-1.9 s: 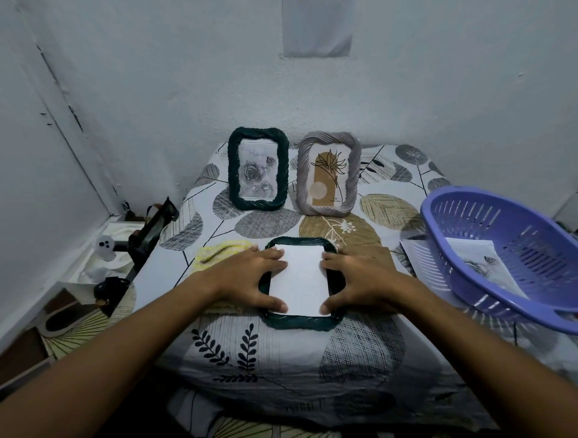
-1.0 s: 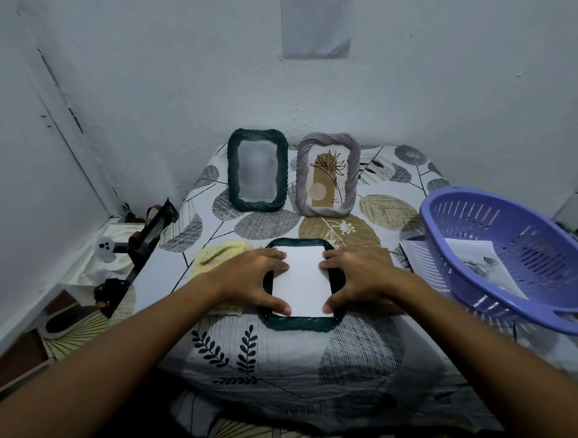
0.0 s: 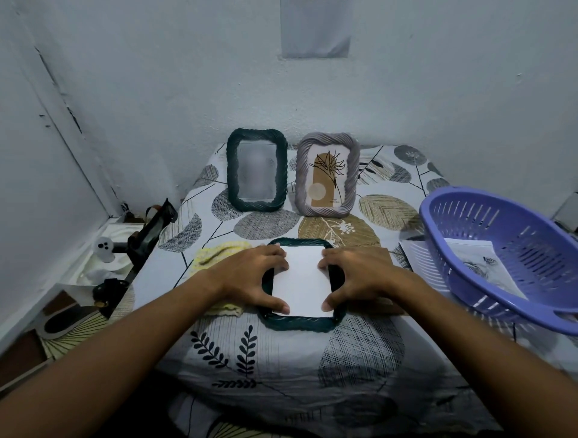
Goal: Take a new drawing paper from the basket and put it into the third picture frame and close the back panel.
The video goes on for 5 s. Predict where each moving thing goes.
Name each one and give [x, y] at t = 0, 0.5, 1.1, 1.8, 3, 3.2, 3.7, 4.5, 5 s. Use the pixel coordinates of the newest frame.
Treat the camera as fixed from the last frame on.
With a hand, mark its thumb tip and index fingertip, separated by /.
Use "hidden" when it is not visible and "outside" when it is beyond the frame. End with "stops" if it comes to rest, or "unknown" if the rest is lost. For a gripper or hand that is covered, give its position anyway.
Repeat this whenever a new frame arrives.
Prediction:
brown cardboard back panel: [377, 256] [377, 256] [377, 256] [377, 256] [372, 276] [367, 261] [324, 267] [300, 280] [299, 281]
left hand: [293, 307]/[288, 265] [294, 308]/[292, 259] [282, 307]/[291, 261] [280, 307]/[290, 262] [288, 304]/[290, 262] [289, 305]/[291, 262] [286, 283]/[280, 255] [266, 264]/[265, 256] [266, 266]/[265, 258]
right hand: [320, 305]/[319, 265] [320, 308]/[314, 257] [321, 306]/[313, 256] [320, 308]/[313, 256] [357, 262]/[366, 259] [359, 242]/[360, 252] [312, 242]/[319, 252] [285, 253]/[303, 261] [283, 259]/[303, 261]

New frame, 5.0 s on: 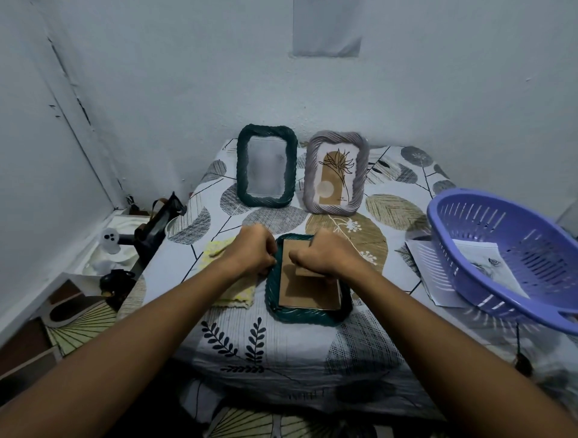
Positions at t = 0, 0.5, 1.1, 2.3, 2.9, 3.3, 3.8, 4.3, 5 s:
left hand: [275, 260]/[274, 253] [274, 262]/[275, 254] [276, 260]/[281, 253] [294, 302]/[295, 273] [294, 303]/[296, 272] [297, 307]/[298, 267] [295, 308]/[298, 260] [296, 299]/[296, 253] [293, 289]/[294, 255]
right hand: [292, 254]/[312, 257] [292, 260]/[310, 259] [292, 250]/[310, 258] [340, 283]/[334, 262] [331, 272]/[331, 252] [323, 266]/[326, 260] [322, 268]/[327, 260] [327, 265]/[325, 242] [323, 266]/[327, 243]

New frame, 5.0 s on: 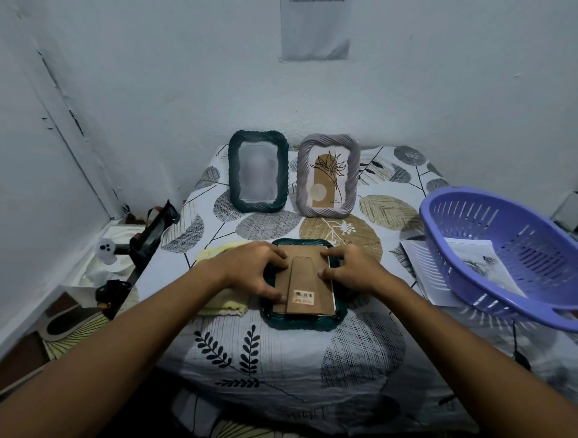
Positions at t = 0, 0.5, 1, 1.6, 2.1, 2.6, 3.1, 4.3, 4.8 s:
left hand: [287, 294]/[288, 260] [286, 277]/[301, 248] [287, 297]/[304, 249] [287, 293]/[305, 248] [289, 292]/[304, 248] [274, 243]/[280, 239] [274, 248]/[279, 243] [274, 246]/[279, 246] [287, 263]/[280, 250]

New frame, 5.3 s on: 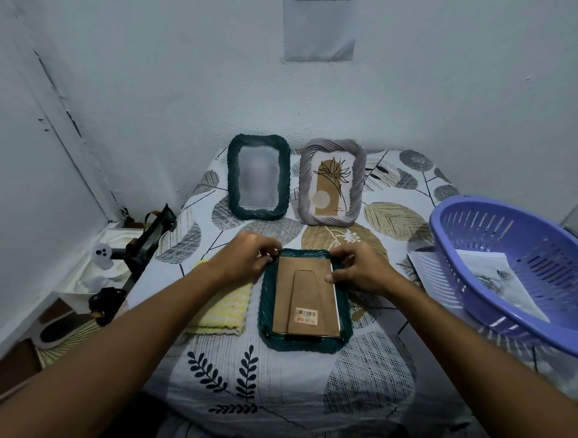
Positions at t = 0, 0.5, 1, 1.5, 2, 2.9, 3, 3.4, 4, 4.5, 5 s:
left hand: [269, 255]/[280, 246] [264, 257]/[279, 256] [271, 254]/[281, 256] [273, 259]/[283, 255] [273, 255]/[279, 252] [279, 261]/[274, 262] [278, 260]/[275, 262] [274, 264]/[276, 264] [274, 266]/[280, 260] [284, 287]/[286, 271] [281, 291]/[281, 274]
right hand: [325, 279]/[327, 254] [325, 278]/[328, 251] [326, 278]/[327, 253] [326, 280]/[329, 253] [317, 269]/[310, 259] [280, 282]/[310, 273] [280, 289]/[307, 276] [288, 277]/[299, 265] [298, 271]/[299, 277] stops

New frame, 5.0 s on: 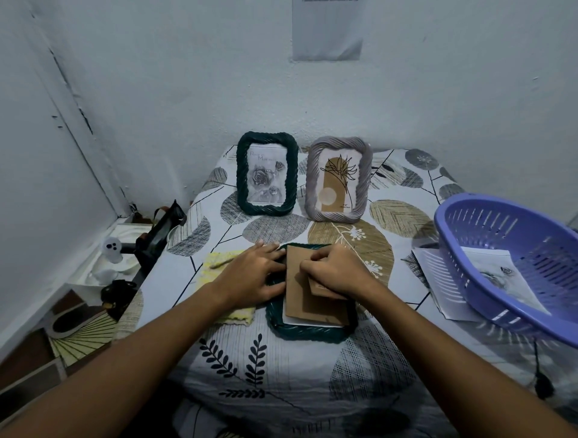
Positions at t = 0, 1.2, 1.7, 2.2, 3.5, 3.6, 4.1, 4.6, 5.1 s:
left hand: [289, 283]/[288, 268] [295, 297]/[289, 252] [294, 302]/[293, 259] [291, 298]/[293, 266] [335, 326]/[345, 306] [334, 327]/[347, 307] [331, 327]/[348, 312] [321, 328]/[341, 303] [285, 299]/[294, 266]
right hand: [302, 263]/[308, 268] [298, 267]/[310, 273] [294, 270]/[308, 270] [343, 271]/[338, 276] [355, 311]/[356, 297] [355, 311]/[356, 297] [357, 310]/[355, 297] [357, 310]/[355, 298] [321, 310]/[291, 282]

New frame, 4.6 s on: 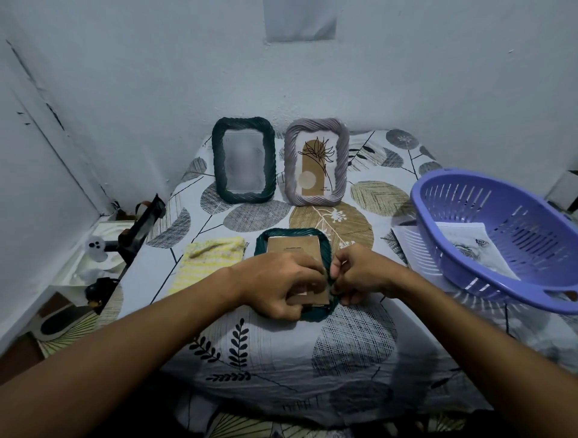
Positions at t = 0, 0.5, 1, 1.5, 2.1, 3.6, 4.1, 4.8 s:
left hand: [301, 308]/[321, 283] [265, 283]/[274, 250] [261, 291]/[266, 270] [263, 290]/[263, 270] [263, 293]/[258, 270] [279, 286]/[275, 254] [273, 257]/[277, 239] [266, 238]/[272, 234]
right hand: [337, 289]/[335, 277] [300, 291]/[270, 266] [305, 289]/[270, 267] [297, 268]/[279, 253] [290, 274]/[275, 261] [309, 266]/[297, 245] [331, 235]/[318, 231] [322, 236]/[315, 232]

